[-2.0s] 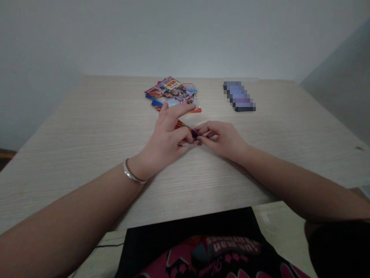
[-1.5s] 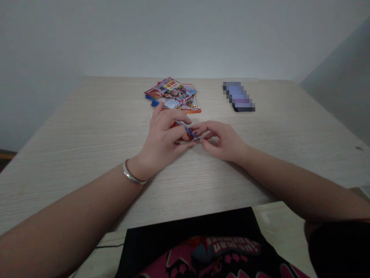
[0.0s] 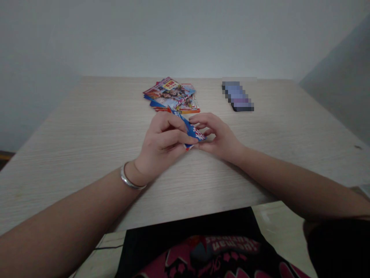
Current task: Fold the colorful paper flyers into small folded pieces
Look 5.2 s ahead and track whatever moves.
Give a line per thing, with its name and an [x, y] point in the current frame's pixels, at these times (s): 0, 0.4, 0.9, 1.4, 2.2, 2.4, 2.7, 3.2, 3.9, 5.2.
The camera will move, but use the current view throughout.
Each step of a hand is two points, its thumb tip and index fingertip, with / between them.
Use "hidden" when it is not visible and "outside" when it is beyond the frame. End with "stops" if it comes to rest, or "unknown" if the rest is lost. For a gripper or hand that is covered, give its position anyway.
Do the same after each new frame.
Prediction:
blue and red folded flyer: [190, 129] [196, 117] [201, 124] [198, 128] [199, 121] [199, 119] [199, 118] [200, 118] [197, 119] [188, 120]
left hand: [193, 140]/[195, 144] [192, 138]/[188, 138] [190, 141]/[189, 143] [188, 141]/[186, 142] [184, 132]/[184, 131] [185, 132]/[185, 130] [185, 132]/[185, 129] [185, 133]/[188, 130] [186, 134]/[189, 134] [191, 139]/[185, 144]
right hand: [191, 145]/[188, 126] [204, 130]/[199, 126] [201, 140]/[192, 131] [200, 144]/[193, 140] [205, 131]/[199, 129] [205, 130]/[199, 127] [205, 130]/[198, 129] [205, 131]/[199, 127] [202, 136]/[200, 133] [197, 136]/[195, 137]

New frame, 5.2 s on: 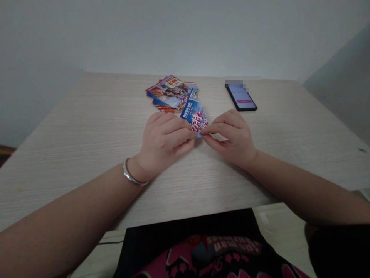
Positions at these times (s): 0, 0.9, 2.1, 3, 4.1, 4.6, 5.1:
blue and red folded flyer: [194, 117] [196, 117] [200, 130] [197, 120] [204, 119] [198, 124] [196, 130]
left hand: [196, 137]/[189, 141] [197, 137]/[189, 139] [183, 126]/[182, 130] [191, 131]/[190, 135] [183, 125]/[182, 127] [180, 125]/[172, 97] [184, 127]/[184, 129]
right hand: [203, 134]/[200, 135] [204, 131]/[203, 133] [204, 127]/[207, 132] [201, 134]/[204, 127] [208, 131]/[207, 118] [210, 134]/[209, 122] [214, 132]/[211, 113]

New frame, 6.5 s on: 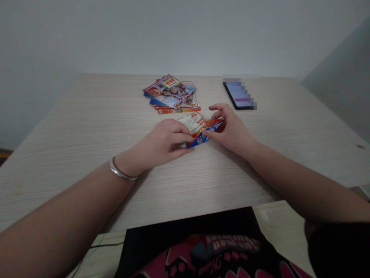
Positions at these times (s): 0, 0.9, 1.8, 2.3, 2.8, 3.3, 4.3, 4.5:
blue and red folded flyer: [198, 129] [197, 130] [194, 131] [195, 133] [194, 132] [194, 133] [191, 130] [192, 132]
left hand: [191, 149]/[195, 144] [190, 150]/[192, 138] [193, 152]/[195, 147] [190, 151]/[195, 149] [192, 155]/[196, 146] [192, 151]/[194, 146] [186, 142]/[183, 142] [184, 142]/[181, 138]
right hand: [202, 134]/[208, 111] [204, 130]/[201, 117] [204, 132]/[198, 116] [206, 133]/[197, 118] [203, 134]/[194, 120] [206, 134]/[195, 122] [202, 132]/[194, 128] [203, 133]/[191, 124]

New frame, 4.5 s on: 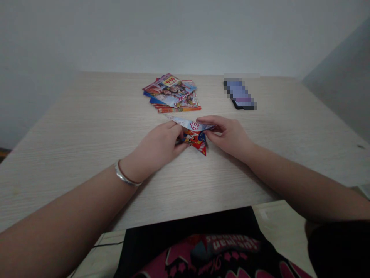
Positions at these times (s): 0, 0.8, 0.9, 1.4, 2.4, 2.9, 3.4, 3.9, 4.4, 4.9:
left hand: [186, 142]/[182, 138] [189, 140]/[194, 123] [189, 140]/[195, 124] [193, 146]/[198, 121] [199, 142]/[195, 120] [195, 139]/[200, 110] [196, 136]/[199, 111] [199, 138]/[200, 113] [197, 136]/[199, 109] [197, 137]/[201, 115]
right hand: [205, 133]/[193, 124] [206, 135]/[195, 127] [205, 135]/[196, 129] [204, 132]/[198, 128] [201, 133]/[200, 127] [207, 128]/[202, 123] [207, 137]/[200, 129] [206, 136]/[198, 136] [206, 136]/[200, 136] [201, 137]/[203, 136]

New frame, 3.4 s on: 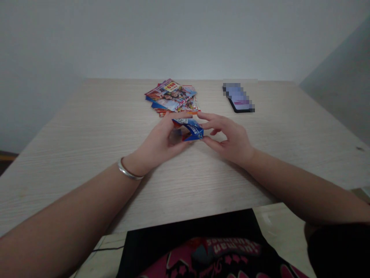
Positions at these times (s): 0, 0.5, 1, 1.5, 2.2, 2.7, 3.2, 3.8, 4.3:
left hand: [191, 140]/[193, 117] [194, 141]/[195, 118] [192, 139]/[192, 115] [192, 140]/[194, 120] [189, 139]/[193, 119] [187, 138]/[195, 123] [189, 138]/[193, 124] [187, 136]/[192, 130] [188, 137]/[191, 131]
right hand: [202, 140]/[195, 133] [201, 140]/[194, 139] [201, 139]/[195, 139] [196, 140]/[198, 139] [196, 141]/[196, 139] [196, 140]/[191, 123] [199, 139]/[195, 128] [196, 143]/[192, 129] [197, 141]/[192, 131]

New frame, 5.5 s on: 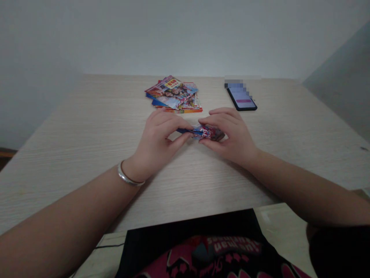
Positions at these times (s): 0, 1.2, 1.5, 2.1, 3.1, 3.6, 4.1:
blue and red folded flyer: [201, 132] [198, 125] [198, 126] [200, 128] [200, 131] stops
left hand: [193, 134]/[192, 133] [191, 128]/[190, 130] [192, 127]/[191, 131] [195, 132]/[195, 130] [194, 133]/[192, 136] [194, 136]/[194, 137] [196, 137]/[197, 128]
right hand: [198, 140]/[197, 124] [200, 134]/[197, 124] [198, 134]/[195, 121] [197, 136]/[195, 121] [198, 135]/[197, 127] [198, 137]/[196, 134] [202, 133]/[199, 130]

